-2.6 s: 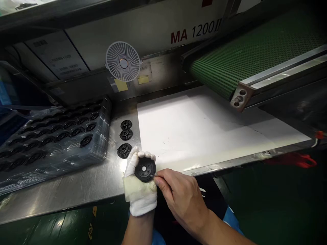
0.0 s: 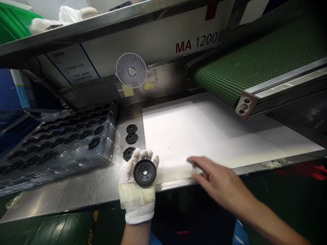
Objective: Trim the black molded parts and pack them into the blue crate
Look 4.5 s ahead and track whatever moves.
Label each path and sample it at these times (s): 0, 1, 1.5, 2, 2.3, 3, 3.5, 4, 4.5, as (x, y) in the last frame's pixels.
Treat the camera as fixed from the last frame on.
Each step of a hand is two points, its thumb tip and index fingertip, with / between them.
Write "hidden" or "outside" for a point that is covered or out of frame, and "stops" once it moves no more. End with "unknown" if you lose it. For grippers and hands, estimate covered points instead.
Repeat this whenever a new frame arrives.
black molded disc: (145, 173) hidden hidden (155, 177) (158, 182) (159, 187) stops
white utility knife: (198, 170) (232, 175) (233, 184) (234, 198) (219, 198) (204, 188) (203, 187) stops
right hand: (193, 172)/(186, 161) (216, 157)/(209, 144) unknown

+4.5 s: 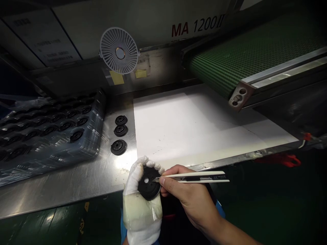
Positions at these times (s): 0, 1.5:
black molded disc: (149, 183) (155, 180)
left hand: (142, 163)/(143, 160) (156, 176)/(154, 172)
right hand: (161, 176)/(163, 178) (175, 174)/(173, 175)

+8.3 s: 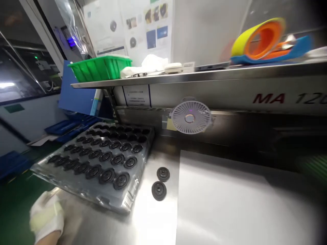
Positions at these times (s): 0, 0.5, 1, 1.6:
clear tray of black discs: (97, 160) (97, 160) (90, 147) (94, 146)

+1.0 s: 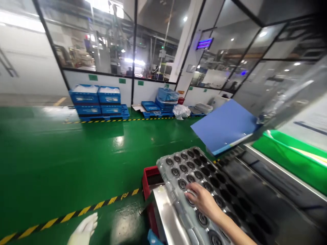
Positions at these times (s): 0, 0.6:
clear tray of black discs: (204, 197) (193, 180)
right hand: (187, 193)/(187, 190) (160, 163)/(161, 157)

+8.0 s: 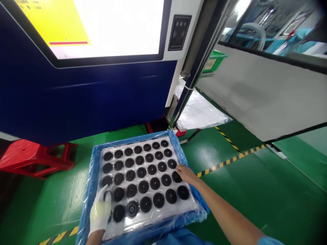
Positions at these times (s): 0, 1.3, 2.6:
clear tray of black discs: (144, 180) (150, 176) hidden
white cover sheet: (198, 109) (207, 106) (128, 184)
left hand: (108, 192)/(108, 186) (182, 204)/(182, 198) (112, 184)/(111, 175)
right hand: (175, 169)/(175, 166) (198, 127)/(197, 125) (165, 179)/(165, 171)

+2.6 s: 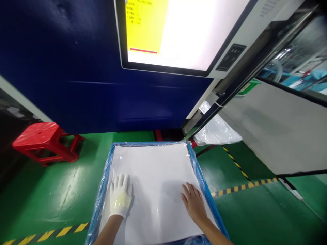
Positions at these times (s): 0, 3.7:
white cover sheet: (155, 191) (168, 200)
clear plastic crate liner: (158, 241) outside
left hand: (129, 188)/(128, 177) (202, 238)/(200, 212)
right hand: (183, 194)/(182, 186) outside

